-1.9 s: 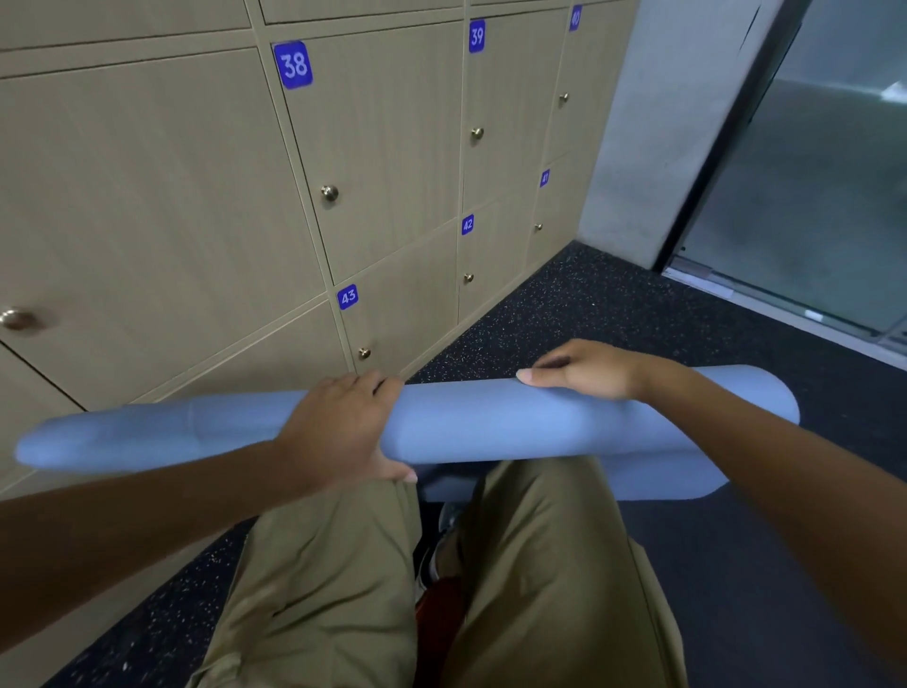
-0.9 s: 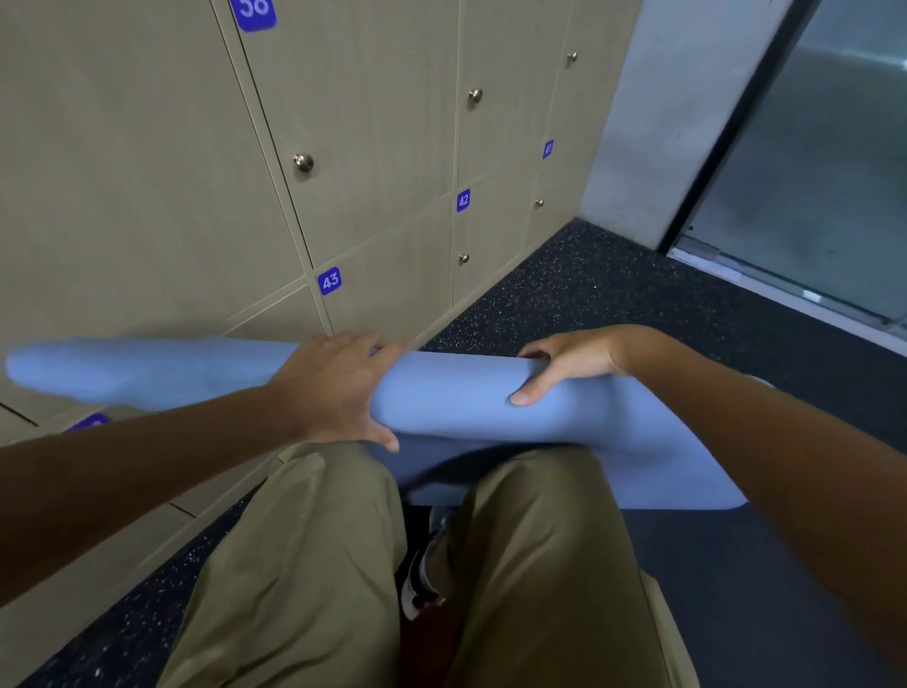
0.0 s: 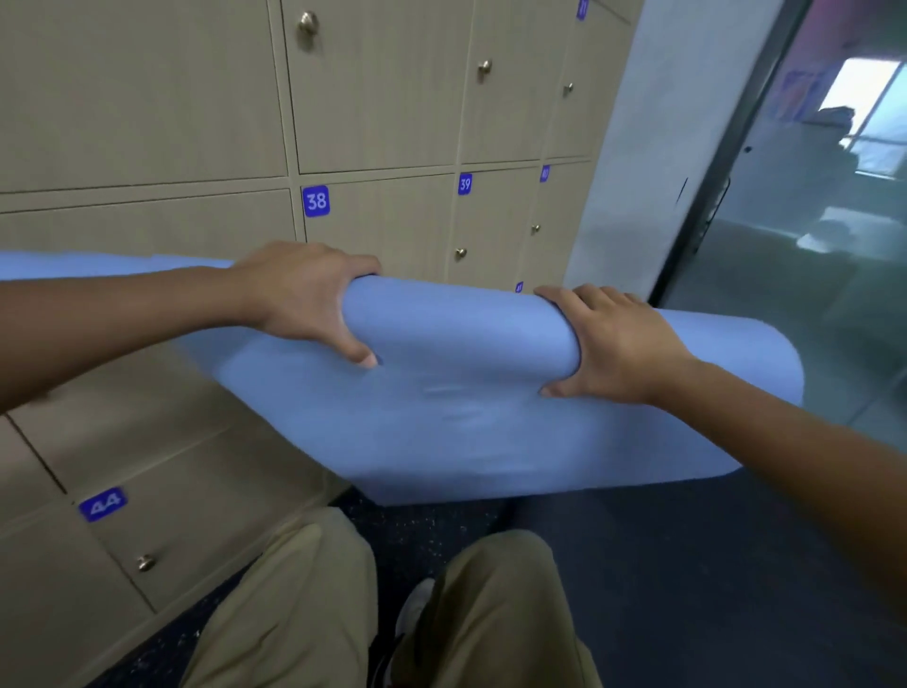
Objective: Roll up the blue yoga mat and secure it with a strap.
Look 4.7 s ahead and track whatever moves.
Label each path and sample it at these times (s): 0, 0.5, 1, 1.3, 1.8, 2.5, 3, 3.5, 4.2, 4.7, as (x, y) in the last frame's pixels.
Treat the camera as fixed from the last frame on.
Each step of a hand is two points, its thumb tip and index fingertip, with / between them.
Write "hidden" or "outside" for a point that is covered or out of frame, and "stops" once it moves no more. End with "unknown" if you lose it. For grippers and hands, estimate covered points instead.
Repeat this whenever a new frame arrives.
blue yoga mat: (446, 362) (419, 560) outside (415, 684) (430, 653) (440, 597) (449, 562) (436, 532) (434, 506) (437, 488)
left hand: (384, 367)/(376, 301) (289, 639)/(332, 499) outside/(304, 636) outside/(335, 591) outside/(376, 584) (398, 645)/(416, 536) (407, 557)/(424, 515) (400, 543)/(397, 483) (393, 554)/(399, 478) (394, 531)/(406, 452)
right hand: (542, 399)/(542, 297) (552, 662)/(546, 483) outside/(491, 664) outside/(498, 646) outside/(498, 589) (497, 612)/(477, 559) (505, 612)/(503, 512) (496, 552)/(494, 505) (502, 539)/(498, 458) (508, 533)/(497, 461)

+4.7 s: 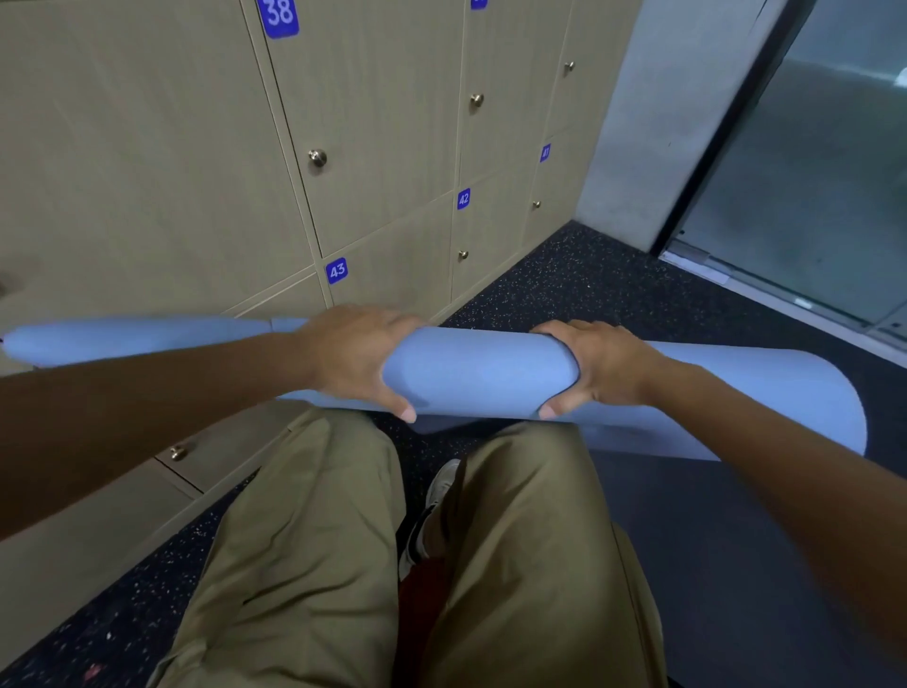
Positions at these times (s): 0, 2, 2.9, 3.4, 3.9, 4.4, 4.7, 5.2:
blue yoga mat: (461, 373) (436, 609) (536, 604) (532, 556) (534, 525) (533, 497) (537, 476) (533, 436)
left hand: (414, 420)/(422, 336) outside/(350, 538) outside/(471, 588) (442, 676)/(479, 558) (477, 554)/(524, 483) (498, 589)/(547, 450) (517, 525)/(543, 429) (510, 405)/(535, 384)
right hand: (543, 418)/(529, 342) outside/(574, 512) (623, 462)/(634, 404) (653, 408)/(669, 346) (659, 389)/(672, 373) (674, 350)/(679, 330) (683, 336)/(673, 336) (705, 317)/(693, 324)

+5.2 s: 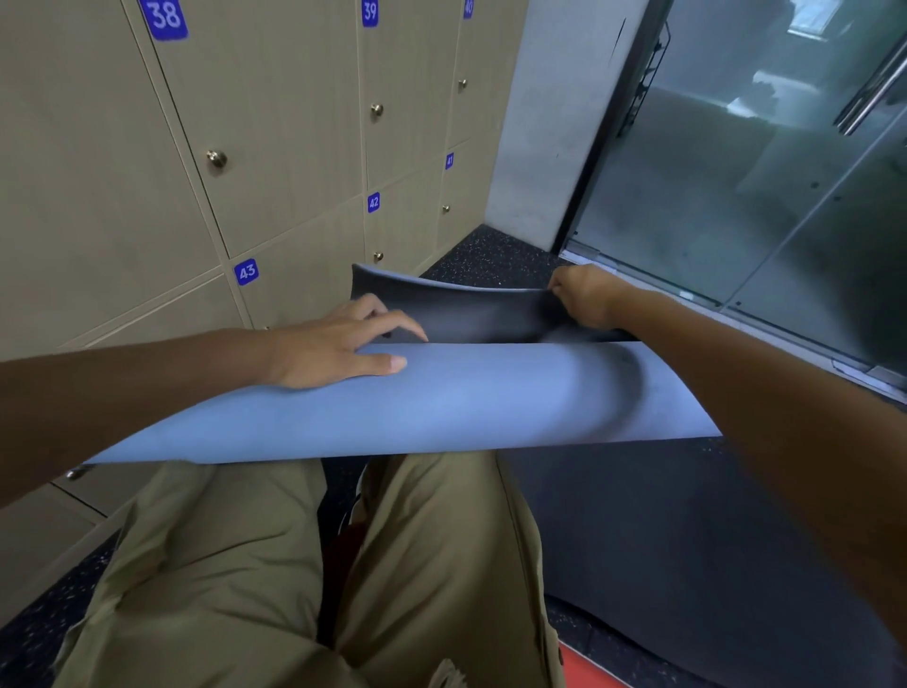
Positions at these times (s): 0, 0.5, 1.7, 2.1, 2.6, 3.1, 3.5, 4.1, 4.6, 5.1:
blue yoga mat: (432, 394) (432, 383) (395, 333) (397, 318) (413, 321) (460, 400) (422, 490) (429, 444) (446, 408) (462, 379)
left hand: (402, 360)/(424, 343) (408, 413)/(403, 331) (344, 378)/(367, 285) (351, 357)/(354, 273) (337, 363)/(359, 262) (387, 442)/(417, 335) (368, 551)/(392, 444) (403, 517)/(417, 379) (408, 430)/(425, 372) (441, 435)/(475, 313)
right hand: (564, 288)/(558, 296) (576, 290)/(568, 297) (508, 391)/(487, 326) (489, 366)/(473, 264) (526, 372)/(496, 248) (580, 470)/(552, 328) (499, 588)/(460, 416) (491, 474)/(446, 398) (502, 477)/(464, 348) (515, 421)/(478, 343)

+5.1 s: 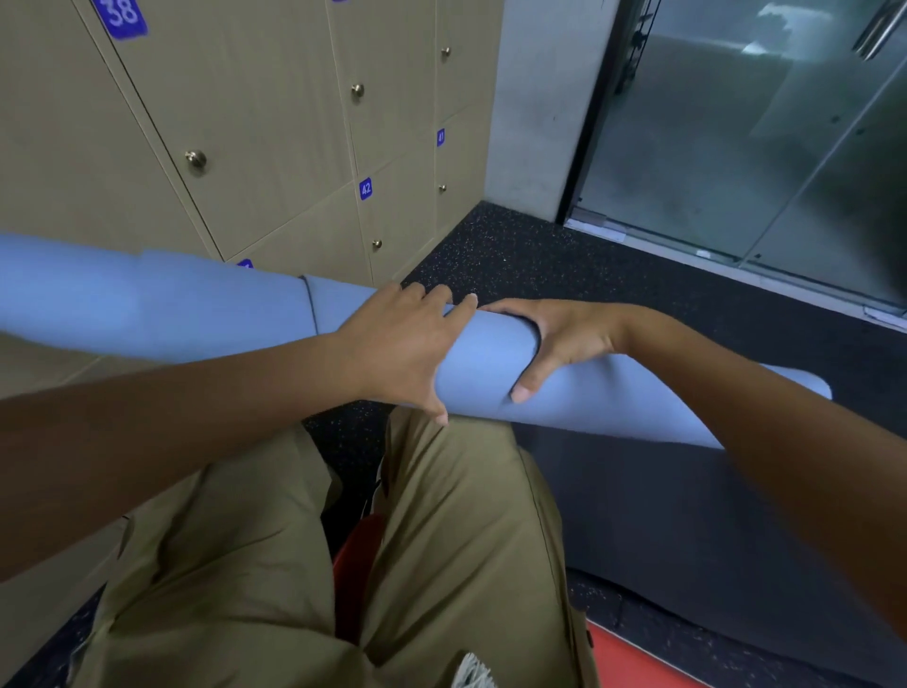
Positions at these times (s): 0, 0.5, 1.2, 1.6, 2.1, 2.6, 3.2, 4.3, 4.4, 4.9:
blue yoga mat: (461, 362) (523, 291) (456, 124) (354, 134) (255, 210) (161, 203) (135, 242) (178, 314) (183, 328) (206, 364)
left hand: (443, 421)/(469, 291) (493, 338)/(476, 266) (453, 181)/(425, 106) (337, 233)/(313, 169) (203, 146)/(180, 106) outside outside (132, 133)/(169, 114) (142, 158)/(176, 132) (193, 269)/(201, 202)
right hand: (519, 400)/(475, 323) (550, 268)/(628, 210) (508, 27)/(554, 49) (329, 173)/(392, 130) (241, 284)/(296, 217) (202, 327)/(245, 242) (79, 217)/(185, 120) (193, 355)/(226, 265) (198, 365)/(228, 275) (213, 412)/(249, 316)

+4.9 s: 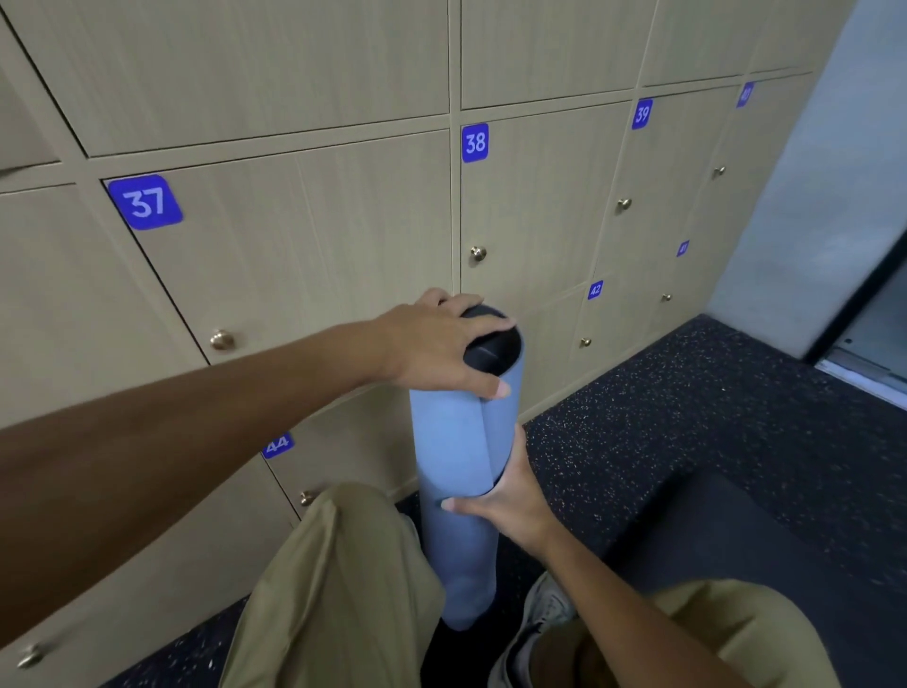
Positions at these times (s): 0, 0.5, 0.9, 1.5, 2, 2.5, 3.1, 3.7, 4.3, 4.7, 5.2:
blue yoga mat: (461, 468) (461, 511) (460, 498) (467, 507) (589, 485) outside outside outside outside outside outside
left hand: (503, 391)/(511, 317) (486, 491)/(492, 407) (500, 453)/(487, 389) (495, 463)/(499, 397) (640, 470)/(665, 393) outside outside outside outside outside outside
right hand: (443, 510)/(494, 416) (440, 547)/(486, 465) (442, 532)/(487, 458) (547, 509)/(562, 453) outside outside unknown

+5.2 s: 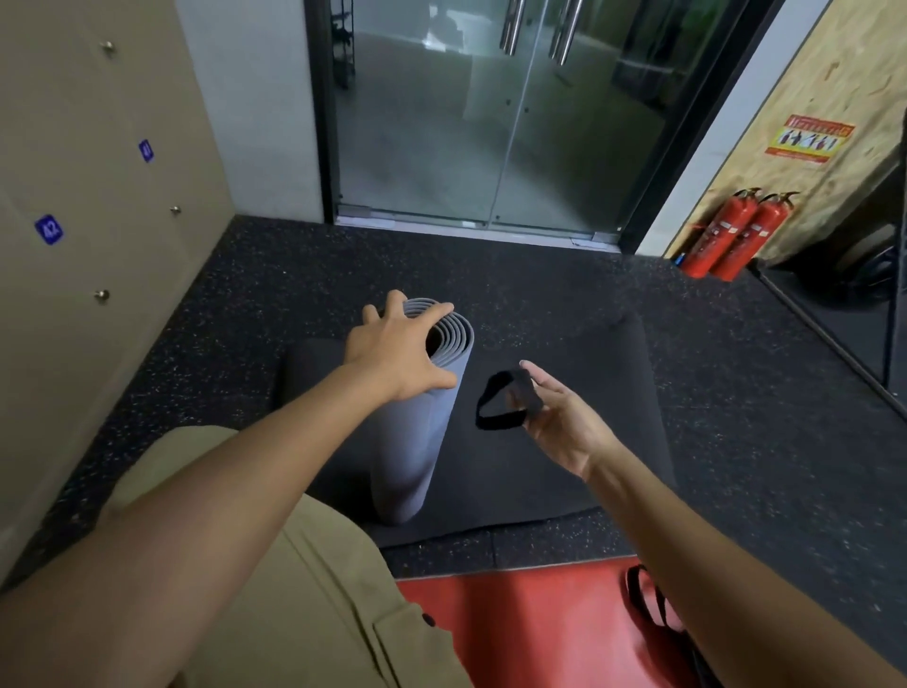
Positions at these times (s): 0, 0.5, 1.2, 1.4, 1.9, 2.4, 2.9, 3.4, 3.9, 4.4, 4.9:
blue yoga mat: (414, 418) (399, 407) (395, 394) (397, 397) (392, 391) (400, 387) (398, 390) (396, 388) (394, 385) (391, 382) (401, 386)
black elastic strap loop: (506, 400) (435, 388) (436, 340) (424, 347) (416, 340) (408, 337) (393, 341) (391, 342) (391, 338) (383, 333) (401, 350)
left hand: (448, 377)/(449, 302) (439, 355)/(423, 287) (417, 287)/(442, 289) (415, 278)/(445, 288) (430, 332)/(419, 339) (406, 313)/(396, 319) (369, 306)/(362, 310) (379, 309)/(370, 314) (377, 299)/(375, 306) (360, 285)/(374, 290) (355, 319)/(379, 315)
right hand: (525, 391)/(516, 366) (438, 369)/(433, 368) (414, 375)/(445, 310) (398, 399)/(431, 310) (398, 382)/(421, 303) (410, 380)/(427, 312) (410, 381)/(415, 316) (412, 386)/(430, 286) (410, 382)/(413, 281) (395, 375)/(415, 315) (421, 377)/(445, 317)

